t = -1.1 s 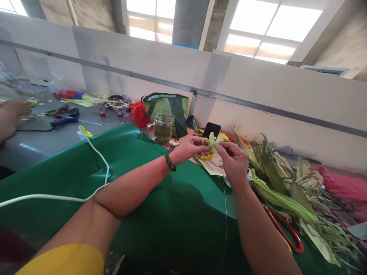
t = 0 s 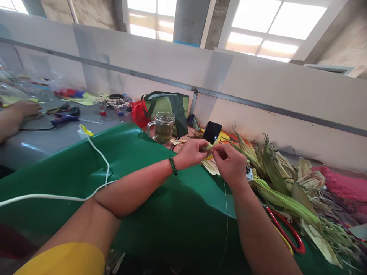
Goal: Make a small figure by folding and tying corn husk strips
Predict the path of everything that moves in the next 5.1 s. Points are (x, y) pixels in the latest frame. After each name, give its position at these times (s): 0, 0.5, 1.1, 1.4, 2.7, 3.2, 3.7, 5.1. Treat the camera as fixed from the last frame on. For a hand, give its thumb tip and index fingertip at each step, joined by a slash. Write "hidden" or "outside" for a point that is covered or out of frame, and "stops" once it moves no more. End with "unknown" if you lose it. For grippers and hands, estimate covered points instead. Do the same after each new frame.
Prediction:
pale green knotted corn husk strips: (209, 148) (207, 153) (215, 157) (211, 148) (207, 155) (214, 154) (214, 142) (217, 142)
left hand: (210, 152)/(207, 155) (205, 155)/(207, 155) (216, 165)/(206, 167) (220, 159)/(216, 158) (216, 165)/(214, 166) (219, 146)/(219, 156) (213, 136)/(217, 143) (214, 146)/(220, 145)
right hand: (212, 149)/(211, 151) (209, 151)/(207, 153) (216, 146)/(214, 148) (221, 142)/(218, 148) (209, 151)/(210, 154) (215, 145)/(211, 146) (221, 142)/(221, 147) (218, 145)/(220, 146)

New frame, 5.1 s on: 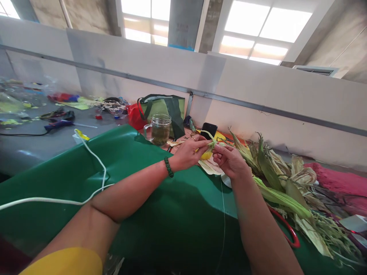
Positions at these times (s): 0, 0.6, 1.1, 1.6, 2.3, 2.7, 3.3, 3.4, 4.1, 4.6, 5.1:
pale green knotted corn husk strips: (212, 143) (211, 145) (205, 152) (203, 151) (206, 151) (207, 148) (212, 146) (212, 144) (205, 143) stops
left hand: (209, 146)/(215, 145) (205, 147)/(210, 148) (210, 149)/(204, 157) (207, 156)/(203, 159) (213, 159)/(208, 162) (212, 157)/(206, 147) (209, 158)/(207, 146) (209, 158)/(205, 147) (209, 138)/(203, 148) (213, 150)/(210, 149) (202, 146)/(204, 143)
right hand: (213, 145)/(215, 147) (209, 149)/(214, 148) (204, 151)/(206, 151) (208, 149)/(209, 148) (214, 143)/(214, 142) (202, 154)/(206, 153) (206, 149)/(210, 153) (208, 148)/(211, 153) (206, 148)/(208, 150) (206, 148)/(205, 152) (210, 150)/(211, 154)

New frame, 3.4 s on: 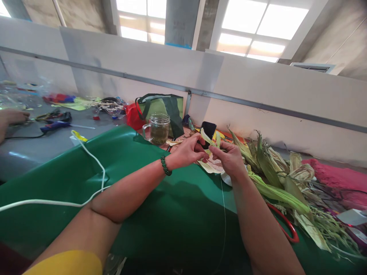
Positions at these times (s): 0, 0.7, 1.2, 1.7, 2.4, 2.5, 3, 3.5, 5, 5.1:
pale green knotted corn husk strips: (212, 143) (204, 142) (203, 142) (202, 142) (207, 149) (208, 149) (206, 145) (205, 143) (207, 153) (208, 151)
left hand: (209, 157)/(205, 146) (208, 137)/(203, 147) (212, 149)/(210, 148) (202, 145)/(204, 142) (211, 156)/(209, 158) (211, 153)/(210, 155) (201, 126)/(203, 138) (210, 143)/(207, 143) (214, 159)/(207, 157) (214, 157)/(207, 158)
right hand: (208, 147)/(211, 152) (205, 147)/(208, 149) (205, 147)/(205, 151) (210, 149)/(211, 153) (210, 145)/(212, 152) (212, 144)/(214, 151) (206, 148)/(208, 152) (215, 144)/(214, 155) (208, 144)/(211, 153) (210, 143)/(215, 154)

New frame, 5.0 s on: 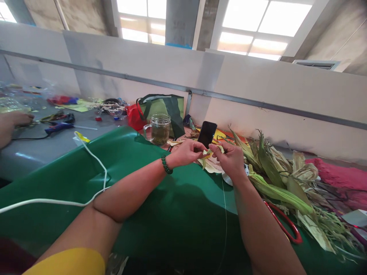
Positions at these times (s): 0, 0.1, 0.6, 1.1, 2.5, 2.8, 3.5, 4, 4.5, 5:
pale green knotted corn husk strips: (207, 153) (209, 150) (207, 150) (204, 141) (201, 138) (206, 145) (202, 152) (207, 154) stops
left hand: (214, 158)/(208, 157) (214, 157)/(207, 158) (213, 154)/(210, 151) (209, 144)/(204, 142) (205, 135)/(203, 141) (211, 148)/(205, 150) (208, 157)/(197, 161) (209, 156)/(207, 161) (208, 158)/(204, 159) (205, 160)/(204, 164)
right hand: (209, 144)/(212, 153) (210, 143)/(215, 153) (218, 138)/(220, 143) (198, 154)/(208, 164) (204, 149)/(206, 158) (208, 144)/(208, 145) (202, 150)/(202, 156) (212, 142)/(212, 153) (207, 147)/(212, 158) (202, 152)/(205, 158)

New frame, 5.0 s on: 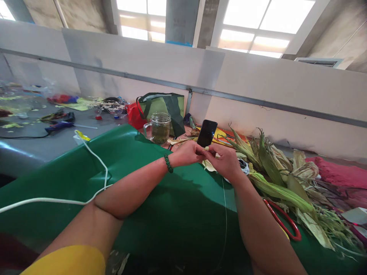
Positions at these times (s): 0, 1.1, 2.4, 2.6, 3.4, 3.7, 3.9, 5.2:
pale green knotted corn husk strips: (205, 151) (205, 151) (203, 141) (204, 140) (198, 144) (200, 146) (200, 144) (202, 142)
left hand: (205, 159)/(204, 162) (206, 155)/(202, 157) (209, 141)/(209, 144) (207, 139)/(204, 140) (200, 139)/(200, 142) (202, 143)/(202, 146) (204, 144)/(203, 146) (190, 140)/(195, 135)
right hand: (203, 151)/(206, 156) (215, 145)/(215, 148) (205, 146)/(205, 147) (210, 143)/(209, 149) (202, 148)/(201, 156) (203, 147)/(199, 149) (203, 148)/(199, 150) (211, 140)/(204, 150)

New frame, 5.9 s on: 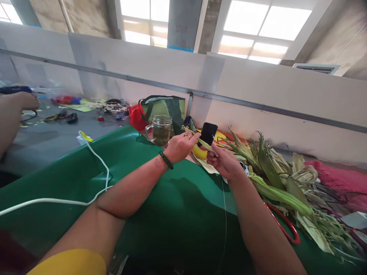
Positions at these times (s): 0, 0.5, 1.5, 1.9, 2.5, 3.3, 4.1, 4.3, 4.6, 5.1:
pale green knotted corn husk strips: (202, 143) (201, 143) (202, 144) (202, 146) (205, 152) (204, 147) stops
left hand: (192, 140)/(198, 134) (202, 142)/(205, 143) (210, 146)/(208, 148) (209, 149)/(211, 147) (211, 152)/(212, 153) (208, 147)/(209, 144) (212, 150)/(207, 152) (213, 148)/(205, 153) (210, 146)/(207, 150) (209, 146)/(209, 148)
right hand: (210, 142)/(203, 149) (203, 147)/(201, 148) (203, 149)/(199, 151) (200, 151)/(198, 155) (205, 146)/(206, 152) (211, 149)/(204, 149) (209, 147)/(207, 152) (209, 148)/(207, 154) (208, 147)/(205, 150) (209, 148)/(207, 149)

